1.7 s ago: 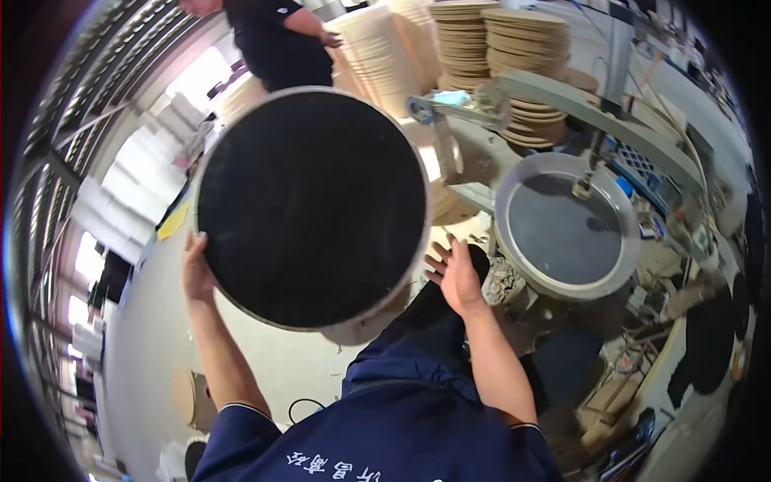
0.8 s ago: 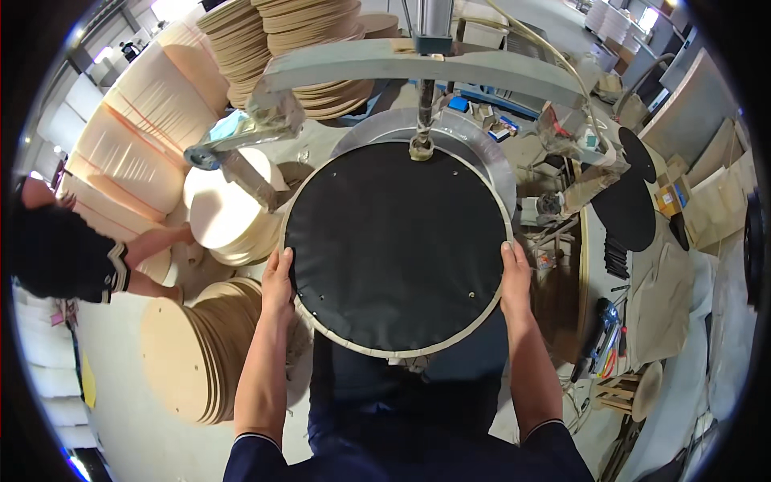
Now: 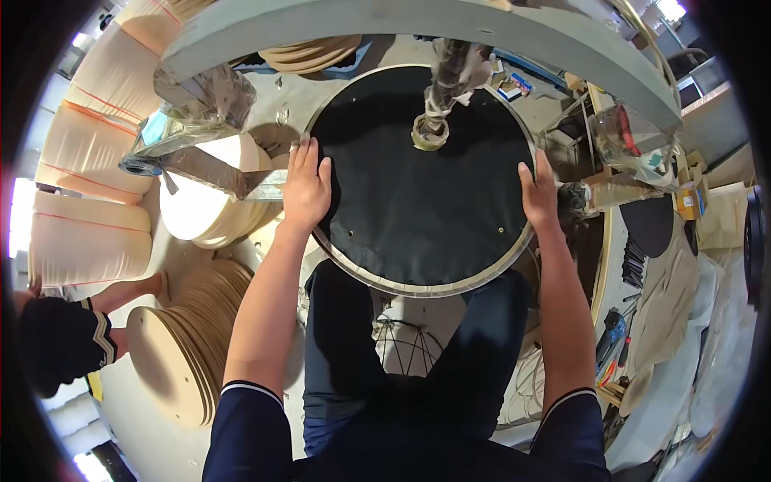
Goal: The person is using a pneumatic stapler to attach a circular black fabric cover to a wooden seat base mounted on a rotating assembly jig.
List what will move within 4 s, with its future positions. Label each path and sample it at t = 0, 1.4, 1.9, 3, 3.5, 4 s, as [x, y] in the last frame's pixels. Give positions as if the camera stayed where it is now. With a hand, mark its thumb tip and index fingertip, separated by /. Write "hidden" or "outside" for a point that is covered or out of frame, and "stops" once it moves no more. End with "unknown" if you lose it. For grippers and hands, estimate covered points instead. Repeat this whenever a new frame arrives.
round padded seat base with black underside: [419, 181] [410, 174] [395, 175] [419, 167] [412, 177] [339, 164]
circular black fabric cover: [648, 224] [648, 224] [650, 191] [673, 288] [581, 441] [442, 265]
left hand: [326, 159]/[313, 139] [313, 185]/[295, 165] [299, 188]/[283, 170] [331, 186]/[310, 169] [357, 200]/[335, 181] [336, 198]/[335, 184]
right hand: [522, 165]/[538, 151] [621, 223]/[637, 220] [620, 214]/[626, 205] [708, 299]/[710, 277] [668, 419]/[680, 384] [564, 233]/[557, 236]

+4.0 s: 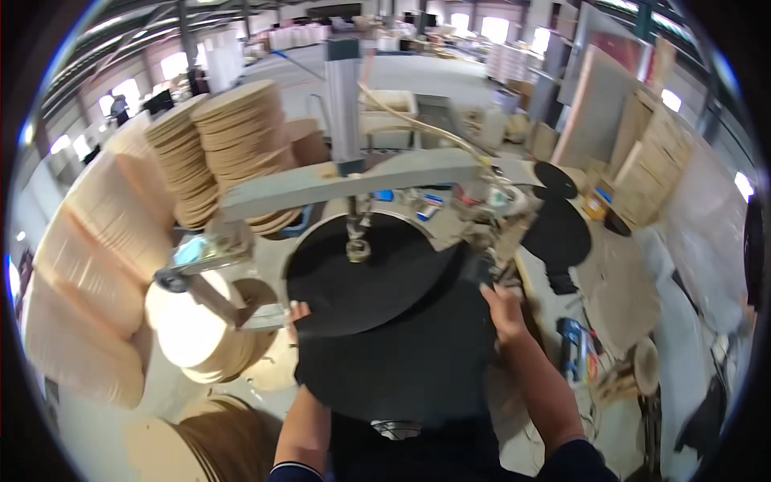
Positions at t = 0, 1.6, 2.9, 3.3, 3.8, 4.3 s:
circular black fabric cover: [395, 337] [374, 317] [316, 282] [320, 274] [317, 281] [316, 283]
left hand: [312, 318]/[309, 308] [320, 317]/[319, 313] [343, 380]/[308, 359] unknown
right hand: [476, 287]/[475, 292] [476, 346]/[479, 331] [412, 296]/[409, 288] [415, 295]/[414, 289] [420, 292]/[421, 289] [422, 290]/[423, 290]

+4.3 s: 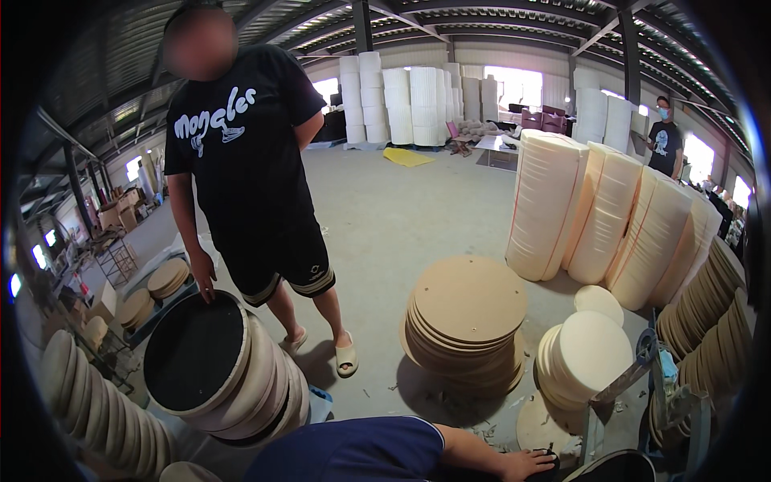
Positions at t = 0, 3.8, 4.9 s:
circular black fabric cover: [614, 475] outside outside
left hand: outside/[553, 464] [505, 420]/[520, 395] outside

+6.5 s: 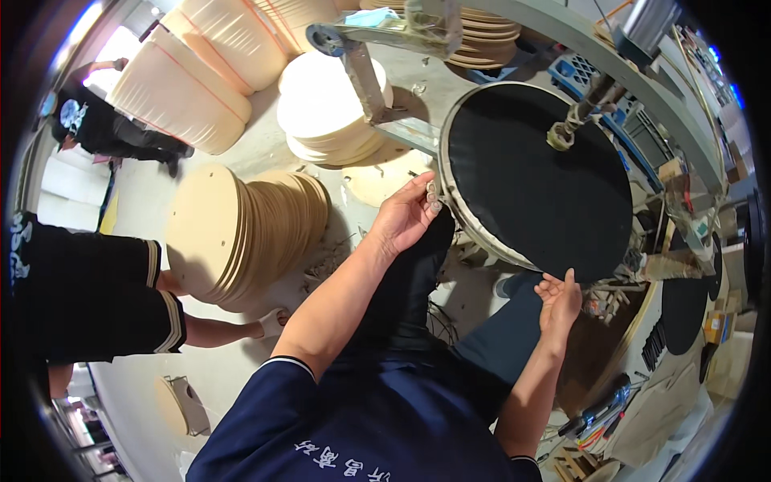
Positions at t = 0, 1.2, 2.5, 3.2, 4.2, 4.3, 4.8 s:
circular black fabric cover: [542, 184] [547, 179] [534, 178] [541, 176] [540, 173] [538, 172] [531, 168]
left hand: [423, 182]/[433, 173] [470, 219]/[472, 215] [449, 149]/[453, 177] [447, 175]/[450, 207] [460, 207]/[453, 236] [460, 209]/[453, 237] [458, 225]/[463, 218]
right hand: [574, 268]/[556, 276] [570, 264]/[557, 269] [430, 271]/[425, 242] [283, 475]/[236, 454] [380, 329]/[380, 333] [384, 327]/[384, 331] [413, 306]/[416, 312]

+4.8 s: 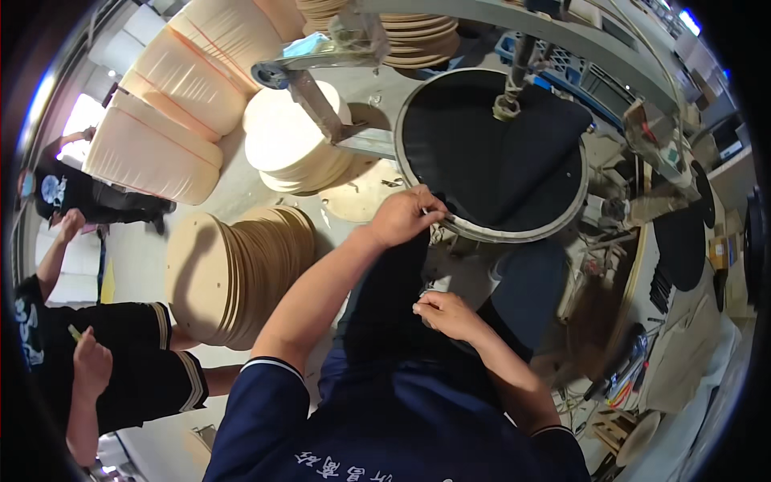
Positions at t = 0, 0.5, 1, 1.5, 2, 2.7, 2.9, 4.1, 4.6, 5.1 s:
circular black fabric cover: [496, 152] [496, 148] [504, 148] [522, 159] [500, 156] stops
left hand: [439, 222]/[442, 214] [449, 205]/[443, 205] [469, 210]/[462, 210] [485, 228]/[482, 224] [446, 210]/[448, 202] [431, 228]/[444, 207] [428, 230]/[441, 206] [442, 236]/[451, 211] [438, 228]/[453, 210] [439, 228]/[444, 200]
right hand: [413, 309]/[418, 314] [426, 300]/[427, 310] [446, 291]/[445, 298] [454, 291]/[450, 294] [473, 251]/[474, 230] [436, 269]/[445, 239] [431, 280]/[437, 256] [454, 266]/[458, 243] [463, 254]/[477, 225] [460, 246]/[474, 213]

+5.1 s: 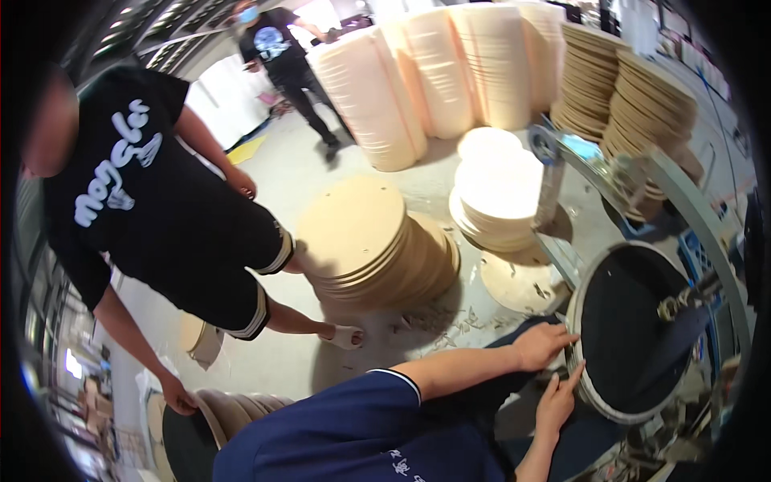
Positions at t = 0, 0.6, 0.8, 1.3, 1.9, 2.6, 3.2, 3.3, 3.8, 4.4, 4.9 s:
left hand: [559, 352]/[578, 336] [559, 347]/[579, 337] [559, 348]/[578, 341] [558, 353]/[578, 347] [560, 356]/[578, 352] [557, 357]/[576, 354] [556, 359]/[578, 356] [556, 360]/[578, 357] [558, 361]/[578, 361] [562, 363]/[586, 347] [557, 362]/[583, 342]

